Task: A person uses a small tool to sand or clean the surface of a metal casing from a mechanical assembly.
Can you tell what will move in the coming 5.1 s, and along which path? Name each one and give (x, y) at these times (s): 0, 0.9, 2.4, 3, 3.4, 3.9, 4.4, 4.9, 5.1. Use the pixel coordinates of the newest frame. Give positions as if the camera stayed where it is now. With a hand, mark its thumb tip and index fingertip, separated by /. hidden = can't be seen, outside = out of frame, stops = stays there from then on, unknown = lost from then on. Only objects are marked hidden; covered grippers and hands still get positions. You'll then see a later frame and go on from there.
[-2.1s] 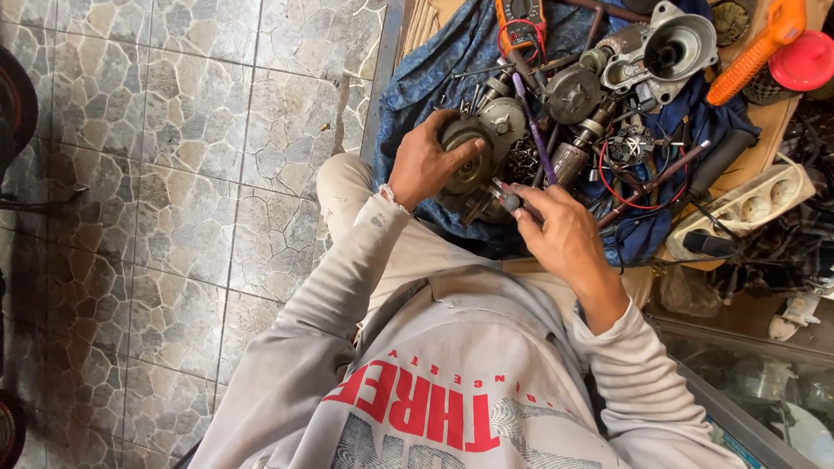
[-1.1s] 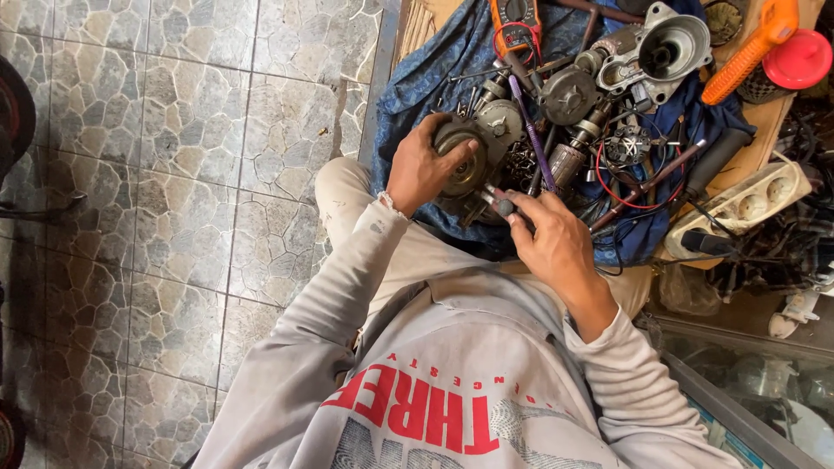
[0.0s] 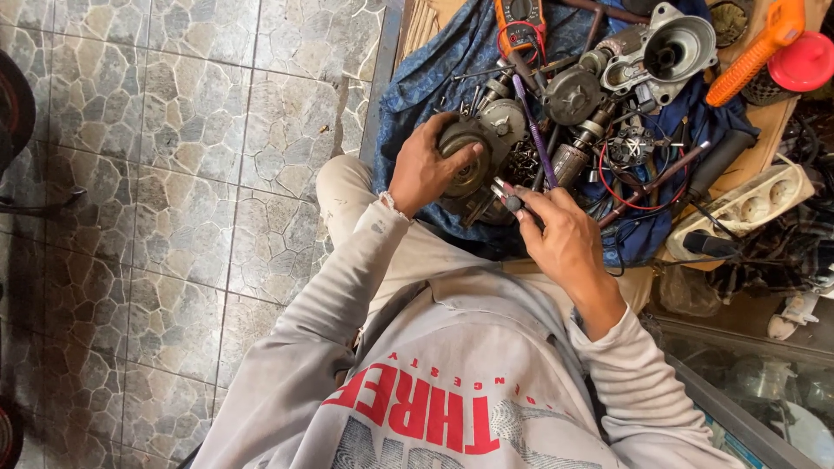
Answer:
dark red utility knife: (520, 208) (520, 205) (516, 210) (506, 219) (523, 203) (519, 203) (512, 210) (510, 212) (518, 204)
right hand: (521, 216)/(515, 192) (522, 215)/(517, 194) (515, 220)/(513, 196) (508, 228)/(500, 205) (520, 213)/(517, 187) (519, 211)/(516, 188) (512, 220)/(508, 196) (509, 223)/(505, 201) (517, 214)/(514, 189)

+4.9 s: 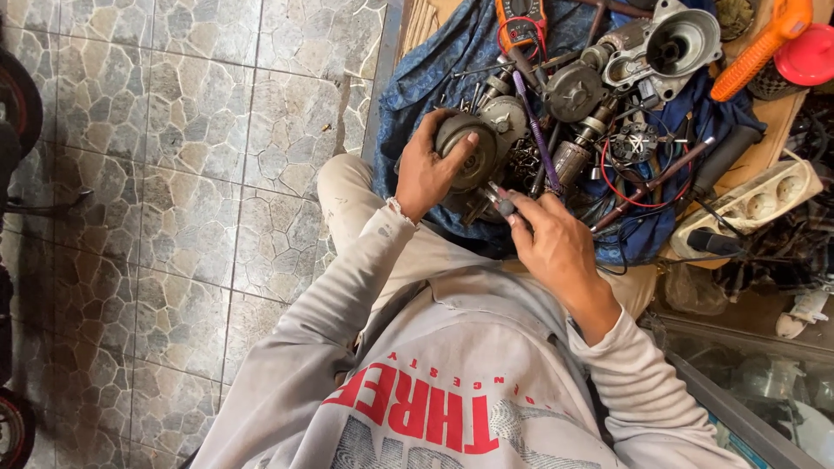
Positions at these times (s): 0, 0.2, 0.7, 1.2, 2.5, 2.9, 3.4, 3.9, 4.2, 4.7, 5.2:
left hand: (475, 135)/(452, 110) (476, 135)/(454, 109) (476, 136)/(452, 110) (475, 134)/(451, 110) (472, 132)/(450, 111) (474, 132)/(449, 111) (473, 133)/(449, 111) (475, 138)/(447, 119) (475, 138)/(447, 120) (470, 141)/(439, 120) (476, 142)/(446, 107)
right hand: (511, 224)/(508, 201) (519, 214)/(517, 189) (521, 214)/(517, 190) (521, 212)/(518, 192) (513, 221)/(509, 198) (512, 228)/(506, 203) (505, 226)/(501, 204) (504, 228)/(501, 206) (516, 225)/(513, 199) (514, 223)/(510, 200) (524, 217)/(521, 190)

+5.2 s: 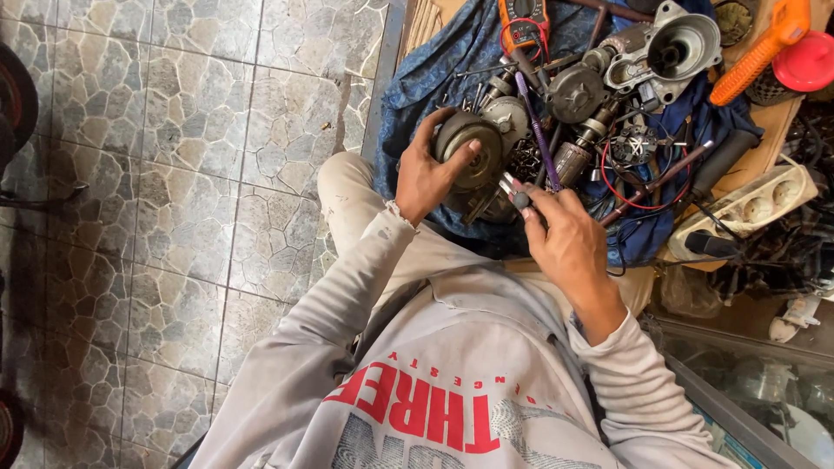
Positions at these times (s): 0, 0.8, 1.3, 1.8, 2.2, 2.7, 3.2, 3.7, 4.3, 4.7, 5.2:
left hand: (479, 141)/(449, 105) (482, 143)/(451, 113) (482, 141)/(451, 111) (483, 141)/(452, 111) (483, 141)/(452, 111) (484, 144)/(452, 111) (483, 142)/(450, 111) (480, 142)/(449, 112) (482, 144)/(451, 113) (486, 146)/(454, 113) (480, 153)/(444, 124)
right hand: (525, 216)/(523, 189) (527, 217)/(524, 191) (519, 224)/(515, 200) (521, 223)/(517, 201) (521, 223)/(517, 201) (515, 229)/(511, 205) (523, 221)/(519, 197) (528, 218)/(527, 194) (520, 225)/(516, 202) stops

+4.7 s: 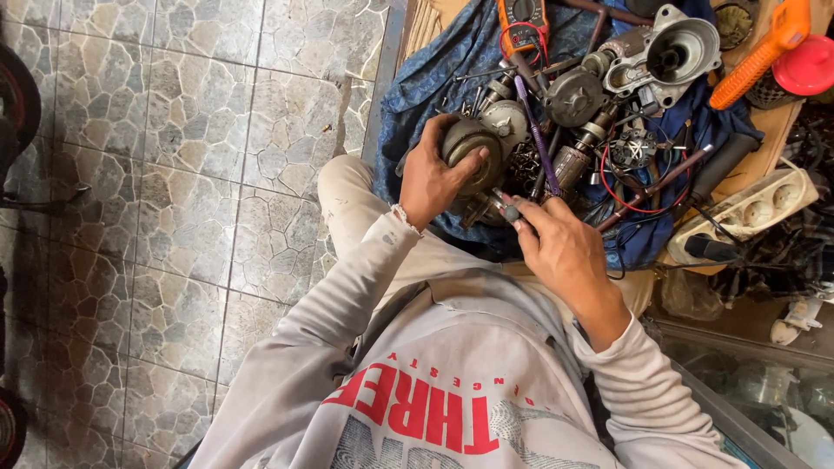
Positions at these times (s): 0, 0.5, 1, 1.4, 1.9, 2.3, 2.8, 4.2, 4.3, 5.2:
dark red utility knife: (517, 218) (519, 218) (512, 221) (523, 207) (509, 219) (517, 213) (523, 209) (507, 216) (514, 211) (632, 148)
left hand: (486, 149)/(454, 115) (480, 156)/(444, 127) (474, 147)/(437, 137) (476, 152)/(442, 138) (480, 152)/(446, 138) (480, 151)/(447, 138) (483, 150)/(451, 139) (485, 151)/(450, 139) (485, 151)/(451, 139) (462, 135)/(436, 133)
right hand: (518, 227)/(513, 207) (519, 225)/(516, 205) (512, 232)/(510, 211) (520, 217)/(517, 193) (506, 229)/(504, 206) (513, 224)/(513, 203) (519, 218)/(517, 197) (506, 225)/(500, 206) (511, 221)/(509, 204) (622, 170)/(638, 138)

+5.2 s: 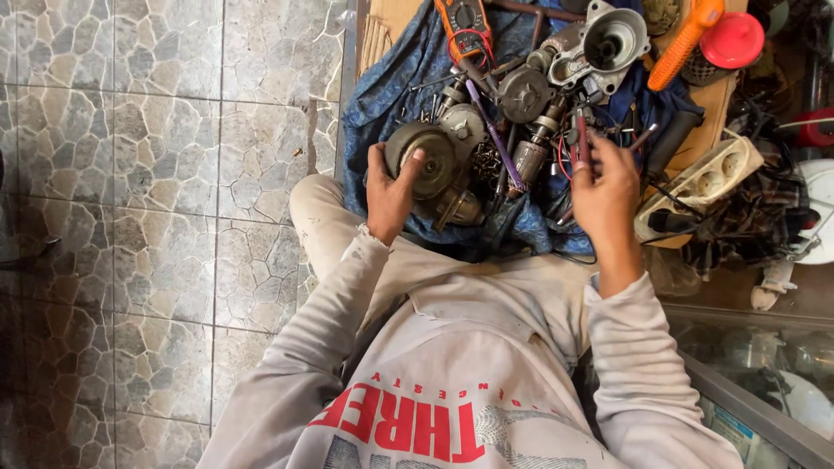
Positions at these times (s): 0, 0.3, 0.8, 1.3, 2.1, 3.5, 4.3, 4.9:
round metal motor casing assembly: (422, 162) (418, 160) (410, 161) (409, 162) (410, 166) (424, 177) (420, 175) (437, 176)
dark red utility knife: (582, 146) (552, 163) stops
purple toothbrush: (495, 135) (493, 131) (480, 165) (431, 157) (416, 117) (429, 162) (424, 159) (416, 155)
left hand: (424, 148)/(401, 148) (405, 137)/(401, 142) (401, 144)/(394, 146) (406, 150)/(394, 151) (410, 151)/(398, 152) (426, 165)/(416, 161) (414, 170)/(410, 157) (434, 182)/(418, 137)
right hand: (579, 168)/(589, 137) (495, 164)/(502, 135) (507, 188)/(504, 161) (458, 175)/(445, 151) (454, 138)/(437, 115) (467, 170)/(451, 149) (270, 387)/(244, 341) (529, 190)/(495, 144)

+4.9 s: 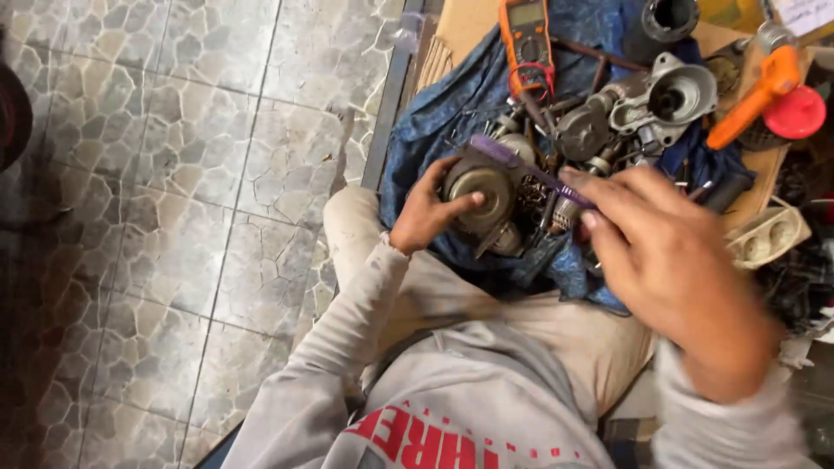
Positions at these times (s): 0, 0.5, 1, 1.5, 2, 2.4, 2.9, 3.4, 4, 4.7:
purple toothbrush: (545, 179) (524, 230) (536, 207) (522, 180) (493, 177) (525, 219) (520, 222) (516, 193) (527, 236) (530, 225)
left hand: (476, 202)/(463, 157) (485, 205)/(458, 162) (482, 206)/(466, 164) (485, 210)/(471, 166) (483, 213)/(471, 171) (486, 210)/(452, 149) (499, 236)/(423, 161) (485, 249)/(440, 157) (483, 247)/(444, 152) (484, 241)/(451, 153)
right hand: (597, 222)/(568, 175) (530, 256)/(523, 230) (548, 231)/(533, 206) (535, 202)/(521, 177) (513, 192)/(496, 172) (531, 242)/(523, 218) (531, 251)/(523, 223) (526, 215)/(516, 189) (536, 266)/(528, 239) (542, 255)/(531, 229)

